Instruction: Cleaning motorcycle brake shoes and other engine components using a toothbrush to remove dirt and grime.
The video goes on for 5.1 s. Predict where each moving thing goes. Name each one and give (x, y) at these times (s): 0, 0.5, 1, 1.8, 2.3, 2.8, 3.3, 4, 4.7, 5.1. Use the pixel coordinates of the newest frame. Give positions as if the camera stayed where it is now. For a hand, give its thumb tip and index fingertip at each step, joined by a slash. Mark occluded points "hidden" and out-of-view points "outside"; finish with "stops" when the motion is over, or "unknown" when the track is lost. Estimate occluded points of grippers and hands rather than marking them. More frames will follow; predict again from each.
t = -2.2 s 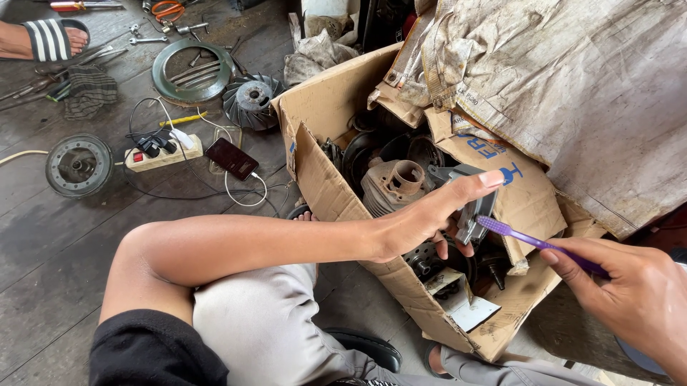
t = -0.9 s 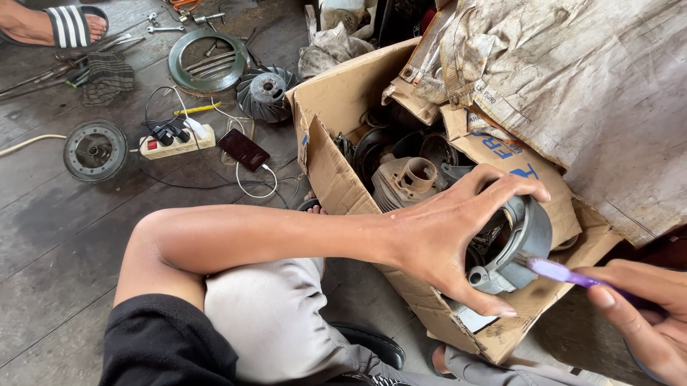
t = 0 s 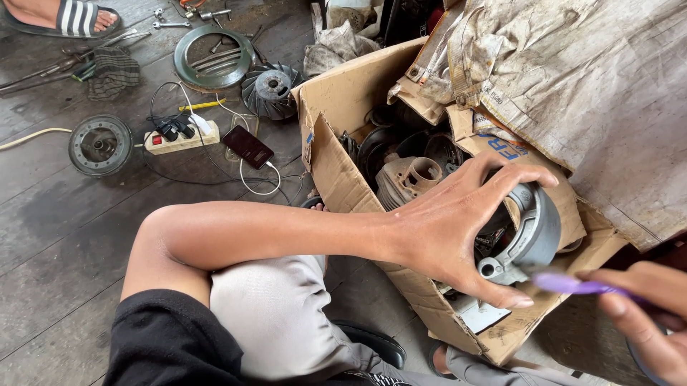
curved gray metal brake shoe: (535, 238) (536, 271) (539, 275) (545, 278) (537, 266) (539, 267) (543, 270) (544, 276) (554, 286) (554, 283)
purple toothbrush: (597, 288) (609, 255) (622, 287) (619, 257) (609, 252) (614, 263) (616, 268) (614, 281) (614, 259) (620, 268)
left hand: (518, 297)/(550, 182) (498, 318)/(570, 213) (496, 324)/(575, 215) (503, 328)/(584, 215) (500, 314)/(571, 204) (501, 314)/(571, 190) (505, 315)/(578, 190) (505, 321)/(581, 195) (507, 334)/(591, 205) (504, 330)/(586, 199)
right hand: (600, 298)/(582, 279) (618, 266)/(587, 262) (617, 285)/(588, 283) (625, 266)/(593, 267) (619, 264)/(587, 260) (621, 271)/(589, 262) (618, 277)/(588, 264) (614, 286)/(591, 279) (618, 271)/(592, 259) (627, 277)/(592, 264)

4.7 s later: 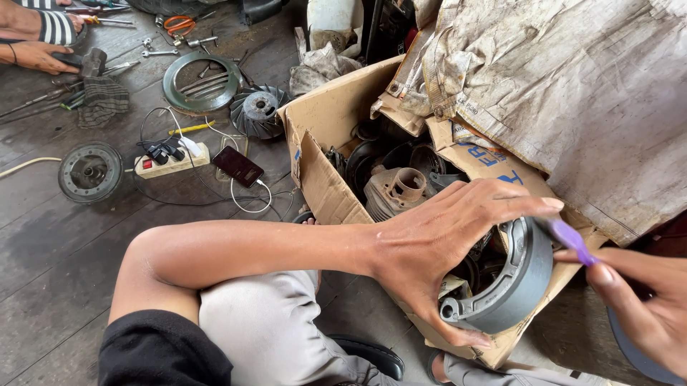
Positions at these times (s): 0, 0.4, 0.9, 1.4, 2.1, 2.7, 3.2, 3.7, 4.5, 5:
curved gray metal brake shoe: (522, 281) (522, 279) (524, 276) (526, 279) (523, 280) (521, 273) stops
purple toothbrush: (584, 254) (589, 262) (594, 278) (589, 249) (590, 264) (577, 238) (579, 289) (581, 238) (573, 291) (574, 240)
left hand: (485, 331)/(545, 203) (483, 328)/(541, 198) (487, 326)/(545, 195) (489, 336)/(550, 197) (486, 328)/(545, 197) (485, 325)/(539, 192) (482, 325)/(537, 191) (484, 327)/(534, 183) (486, 326)/(535, 185) (490, 329)/(541, 183)
right hand: (589, 266)/(565, 255) (596, 270)/(565, 260) (595, 284)/(557, 277) (595, 262)/(565, 258) (591, 273)/(565, 260) (583, 254)/(565, 245) (583, 299)/(556, 283) (589, 253)/(564, 245) (579, 303)/(555, 289) (583, 259)/(570, 248)

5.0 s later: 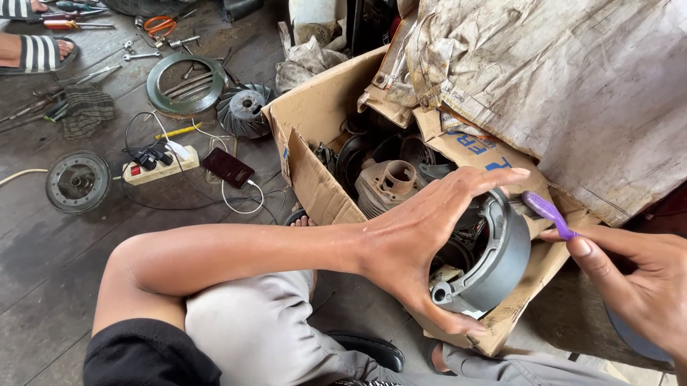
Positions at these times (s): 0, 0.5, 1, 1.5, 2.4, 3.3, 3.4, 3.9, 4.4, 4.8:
curved gray metal brake shoe: (501, 257) (501, 254) (500, 252) (496, 237) (497, 244) (497, 250) (497, 246) (488, 209) (476, 187) (459, 170)
purple toothbrush: (561, 225) (560, 265) (556, 231) (547, 235) (548, 256) (551, 271) (554, 231) (511, 288) (522, 256) (531, 228)
left hand: (475, 320)/(516, 171) (474, 319)/(513, 167) (475, 316)/(508, 168) (474, 302)/(503, 156) (477, 307)/(503, 163) (477, 319)/(504, 168) (479, 315)/(501, 161) (475, 282)/(472, 139) (476, 256)/(454, 123) (473, 220)/(430, 110)
right hand: (571, 243)/(558, 233) (568, 278)/(555, 263) (569, 249)/(553, 241) (560, 251)/(541, 241) (560, 267)/(541, 257) (552, 282)/(536, 266) (559, 241)/(548, 233) (529, 294)/(524, 271) (541, 259)/(540, 240) (555, 236)/(556, 226)

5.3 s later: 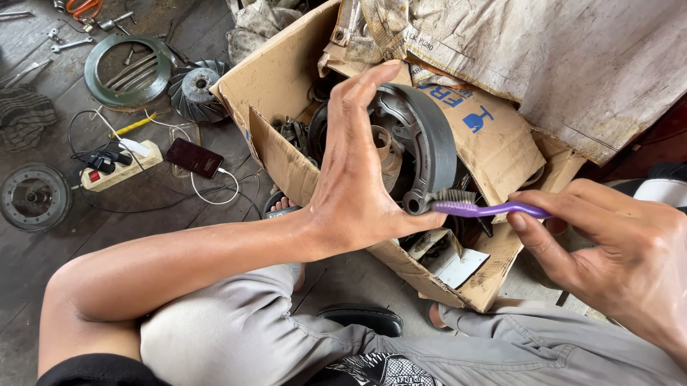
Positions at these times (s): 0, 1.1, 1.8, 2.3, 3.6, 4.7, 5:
curved gray metal brake shoe: (432, 142) (454, 179) (465, 192) (465, 212) (464, 214) (457, 210) (439, 202)
purple toothbrush: (494, 210) (531, 201) (541, 177) (531, 173) (532, 199) (533, 179) (527, 190)
left hand: (444, 204)/(391, 70) (455, 237)/(432, 92) (459, 256)/(449, 100) (451, 270)/(471, 137) (448, 277)/(469, 136) (449, 275)/(457, 134) (442, 289)/(450, 150)
right hand: (524, 215)/(521, 199) (535, 209)/(523, 196) (550, 190)/(525, 195) (541, 183)/(520, 189) (537, 210)/(508, 213) (538, 191)/(514, 188) (530, 194)/(505, 191)

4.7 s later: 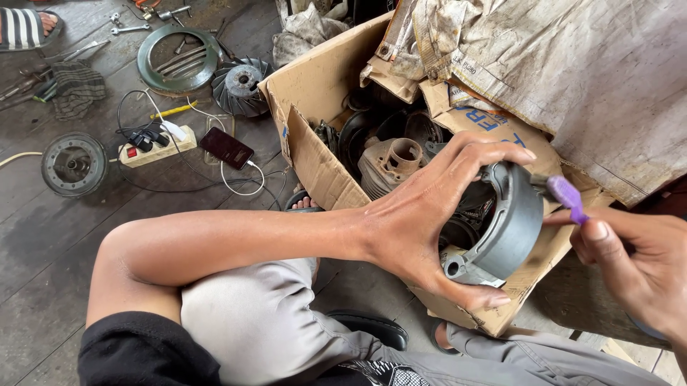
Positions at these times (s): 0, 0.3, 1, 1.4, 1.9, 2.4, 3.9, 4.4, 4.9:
curved gray metal brake shoe: (512, 227) (498, 217) (488, 224) (490, 221) (503, 244) (512, 241) (508, 212) (502, 203) (501, 198)
purple toothbrush: (576, 210) (569, 220) (545, 247) (547, 258) (568, 229) (564, 204) (573, 250) (539, 273) (562, 254)
left hand: (493, 291)/(524, 155) (493, 301)/(513, 169) (484, 318)/(530, 175) (485, 302)/(524, 173) (467, 298)/(532, 189) (482, 295)/(537, 159) (494, 279)/(525, 153) (487, 273)/(513, 149) (498, 270)/(508, 147)
right hand: (581, 223)/(554, 217) (573, 224)/(545, 218) (548, 257)/(545, 265) (556, 266)/(550, 265) (582, 238)/(569, 234) (578, 220)/(556, 224) (585, 261)/(570, 247) (554, 282)/(543, 268) (576, 266)/(564, 252)

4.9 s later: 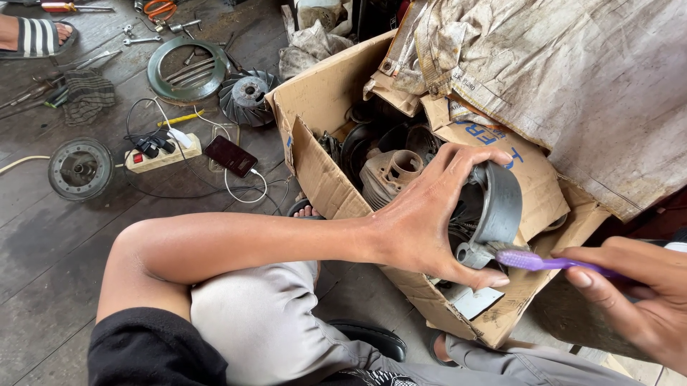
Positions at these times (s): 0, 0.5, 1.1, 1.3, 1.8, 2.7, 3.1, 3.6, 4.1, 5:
curved gray metal brake shoe: (498, 207) (497, 209) (495, 211) (496, 214) (489, 198) (478, 171) (491, 182) (501, 190) (499, 192) (490, 178)
purple toothbrush: (558, 263) (546, 263) (518, 264) (517, 260) (535, 247) (592, 232) (525, 242) (508, 255) (527, 255) (553, 244)
left hand: (496, 277)/(504, 159) (492, 276)/(501, 160) (489, 275)/(497, 159) (488, 279)/(498, 167) (488, 258)/(483, 153) (492, 231)/(470, 124) (487, 247)/(487, 130) (502, 254)/(497, 134) (482, 259)/(500, 137) (486, 234)/(490, 119)
right hand: (572, 275)/(560, 261) (561, 275)/(552, 253) (535, 274)/(538, 258) (534, 271)/(540, 256) (557, 253)/(559, 234) (598, 242)/(590, 228) (547, 248)/(552, 240) (537, 256)/(542, 240) (551, 261)/(555, 248) (569, 247)/(570, 240)

